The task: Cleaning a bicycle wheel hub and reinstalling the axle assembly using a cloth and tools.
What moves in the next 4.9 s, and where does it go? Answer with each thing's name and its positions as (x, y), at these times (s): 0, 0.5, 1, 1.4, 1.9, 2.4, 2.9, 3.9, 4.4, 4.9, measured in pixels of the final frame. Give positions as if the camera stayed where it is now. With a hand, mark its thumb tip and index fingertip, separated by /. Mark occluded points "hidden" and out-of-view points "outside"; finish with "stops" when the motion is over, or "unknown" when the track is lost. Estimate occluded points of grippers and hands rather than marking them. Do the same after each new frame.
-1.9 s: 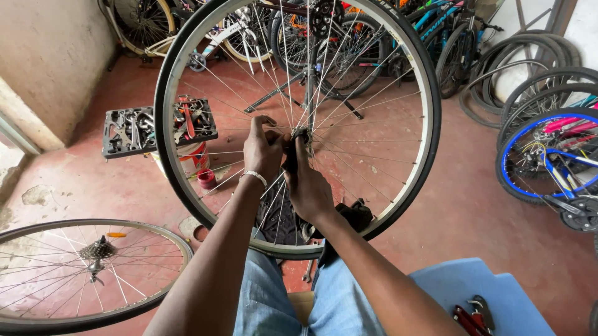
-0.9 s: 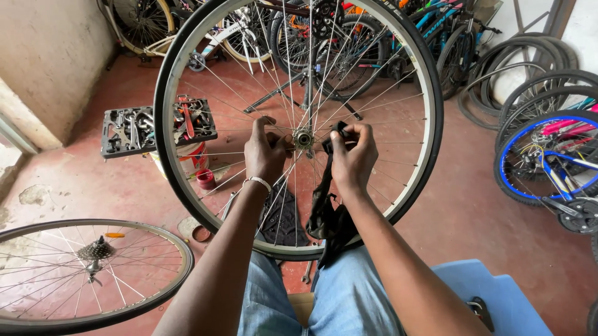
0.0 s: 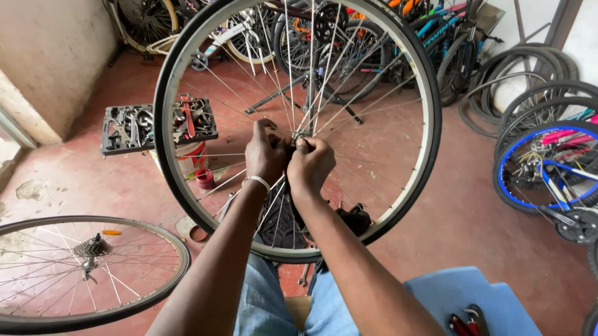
black cleaning rag: (348, 220) (321, 219) (323, 225) (319, 219) (324, 219) (313, 217) (318, 218) (321, 221) stops
right hand: (300, 141)/(300, 141) (301, 140)/(300, 130) (305, 155)/(304, 147) (306, 157)/(308, 158) (314, 148)/(316, 149) (307, 149)/(306, 156) (325, 157)/(321, 169) (324, 152)/(327, 146) (325, 154)/(318, 148) (327, 160)/(329, 158)

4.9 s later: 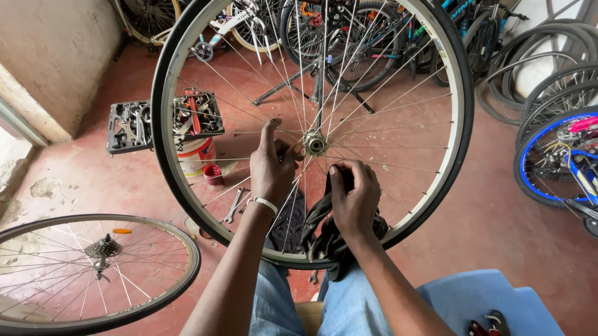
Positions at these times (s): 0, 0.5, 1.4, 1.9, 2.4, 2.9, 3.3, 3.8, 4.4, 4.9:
bicycle wheel with silver rim and black tire: (315, 143) (323, 139) (323, 168) (317, 180) (318, 203) (300, 197) stops
black cleaning rag: (327, 233) (340, 221) (335, 206) (333, 218) (333, 232) (325, 227) (319, 225) (318, 227) stops
screwdriver with black and yellow handle: hidden hidden hidden (344, 182) (344, 182) (354, 203) (359, 215) (361, 205) (309, 192) (304, 188)
left hand: (299, 147)/(280, 120) (308, 141)/(266, 107) (317, 174)/(317, 159) (310, 183)/(312, 172) (315, 202)/(315, 195) (320, 201)/(317, 203) (316, 204)/(311, 204) (298, 202)/(293, 197) (298, 203)/(299, 194) (301, 203)/(298, 196)
right hand: (337, 165)/(339, 163) (336, 166)/(339, 156) (327, 177)/(328, 171) (326, 192)/(326, 183) (322, 190)/(319, 187) (373, 220)/(376, 221) (363, 224)/(362, 228) (366, 215)/(366, 213) (317, 204)/(315, 202) (305, 191)/(307, 191)

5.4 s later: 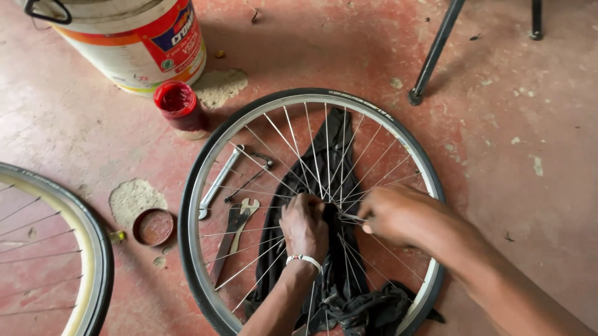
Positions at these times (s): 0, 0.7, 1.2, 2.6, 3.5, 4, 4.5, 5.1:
bicycle wheel with silver rim and black tire: (320, 208) (329, 208) (330, 209) (330, 206) (323, 200) (329, 208) (372, 191) hidden
black cleaning rag: (357, 301) (360, 301) (360, 303) (360, 304) (353, 297) (367, 310) outside outside
screwdriver with black and yellow handle: (357, 219) (386, 234) (382, 231) (364, 205) hidden hidden outside hidden
left hand: (324, 207)/(323, 206) (328, 218)/(326, 206) (325, 208)/(312, 196) (326, 204)/(323, 202) (314, 202)/(313, 198) (339, 222)/(320, 220) (398, 244)/(348, 244) outside/(486, 291)
right hand: (371, 223)/(366, 223) (398, 251)/(390, 244) (393, 246)/(386, 238) (381, 210)/(375, 220) (340, 203)/(348, 195) (374, 214)/(371, 209) (486, 324)/(444, 280) unknown

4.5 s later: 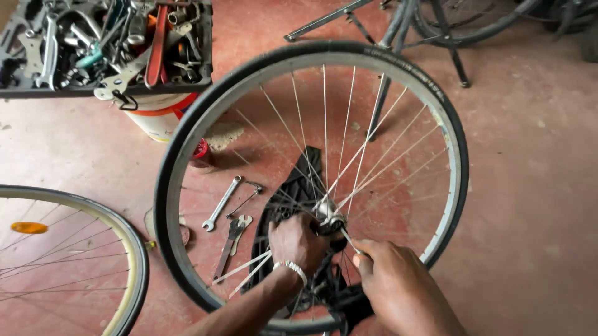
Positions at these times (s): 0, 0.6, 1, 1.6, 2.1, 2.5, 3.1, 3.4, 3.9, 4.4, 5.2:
bicycle wheel with silver rim and black tire: (323, 205) (355, 209) (353, 193) (361, 203) (341, 188) (330, 180) (325, 187) (325, 193) (298, 175) (318, 166) (346, 177)
black cleaning rag: (342, 294) (353, 311) (362, 305) (346, 297) (351, 287) (351, 271) (337, 279) (329, 281) (326, 257) (360, 260) (422, 271)
screwdriver with black and yellow handle: (356, 248) (380, 331) outside outside outside outside outside outside (373, 281) (390, 325) (376, 265)
left hand: (341, 233)/(316, 235) (356, 258)/(338, 239) (367, 238)/(340, 218) (365, 243)/(347, 229) (348, 224)/(336, 214) (338, 219)/(326, 207) (330, 199)/(315, 213) (340, 217)/(321, 213) (312, 203)/(296, 200) (328, 196)/(316, 198) (330, 191)/(342, 207)
right hand: (363, 261)/(354, 247) outside/(370, 285) outside/(388, 306) (386, 303)/(375, 248) outside/(386, 323) outside/(386, 318) (383, 333)/(359, 284) (382, 318)/(356, 278) (373, 271)/(359, 253) (390, 298)/(365, 305) (349, 218)/(359, 232)

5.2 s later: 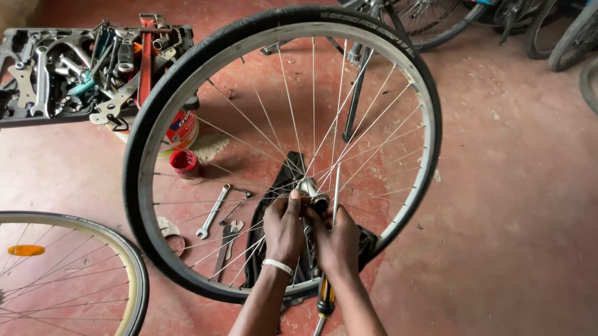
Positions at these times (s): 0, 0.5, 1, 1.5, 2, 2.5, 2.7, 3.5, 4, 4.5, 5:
bicycle wheel with silver rim and black tire: (305, 183) (297, 191) (293, 191) (301, 180) (315, 182) (299, 182) (306, 180) (294, 181) (331, 179) (387, 179) (358, 189)
black cleaning rag: (363, 245) (346, 240) (392, 256) (412, 245) (480, 237) (419, 224) (408, 220) (199, 162) (249, 167) (314, 210) (334, 260)
screwdriver with black and yellow handle: (331, 245) (382, 233) (482, 242) (448, 272) (592, 223) (521, 301) (537, 278) (378, 247) (385, 227) (408, 223) (390, 205)
left hand: (293, 194)/(305, 206) (276, 191)/(293, 202) (266, 191)/(279, 199) (273, 185)/(286, 193) (319, 202)/(306, 211) (297, 206)/(289, 204) (301, 206)/(300, 202) (258, 234)/(259, 237) (190, 246)/(193, 240) (255, 161)/(253, 145) (352, 223)/(337, 184)
right hand: (309, 212)/(318, 222) (376, 202)/(372, 208) (474, 201)/(473, 208) (460, 236)/(446, 241) (547, 221)/(518, 213) (535, 292)/(539, 295) (555, 269)/(523, 266) (364, 212)/(358, 230) (381, 192)/(374, 207) (403, 193)/(394, 204) (378, 201)/(378, 199)

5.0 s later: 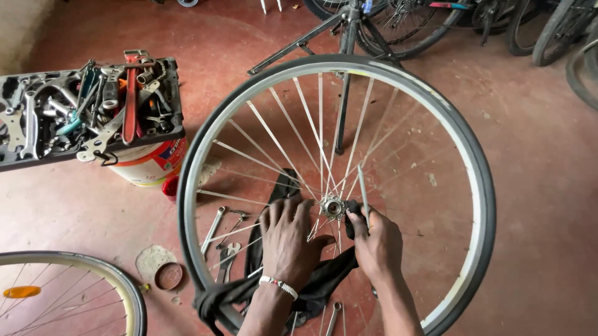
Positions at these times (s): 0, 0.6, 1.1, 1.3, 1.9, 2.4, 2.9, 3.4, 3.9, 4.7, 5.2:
bicycle wheel with silver rim and black tire: (334, 206) (318, 216) (311, 210) (305, 208) (296, 210) (283, 208) (273, 202) (274, 202) (287, 206) (280, 205) (275, 206)
black cleaning rag: (316, 280) (320, 295) (322, 286) (323, 281) (316, 285) (313, 274) (313, 257) (314, 266) (316, 274) (303, 269) (299, 275)
screwdriver with black and yellow handle: (367, 219) (345, 211) (355, 210) (363, 211) (331, 211) (321, 219) (305, 237) (304, 234) (342, 257) (310, 232) (323, 269)
left hand: (330, 241)/(312, 203) (321, 246)/(306, 235) (314, 237)/(299, 227) (311, 233)/(297, 226) (284, 207)/(294, 225) (275, 213)/(286, 224) (272, 213)/(282, 223) (271, 213)/(280, 220) (298, 230)/(292, 224) (290, 233)/(293, 228) (279, 225)/(277, 231)
right hand: (354, 217)/(356, 214) (342, 225)/(336, 212) (338, 208)/(338, 197) (336, 208)/(350, 201) (310, 199)/(310, 209) (306, 202)/(299, 221) (311, 243)/(319, 263) (307, 240)/(310, 244) (319, 240)/(319, 243) (311, 239)/(318, 236) (332, 300)/(341, 282)

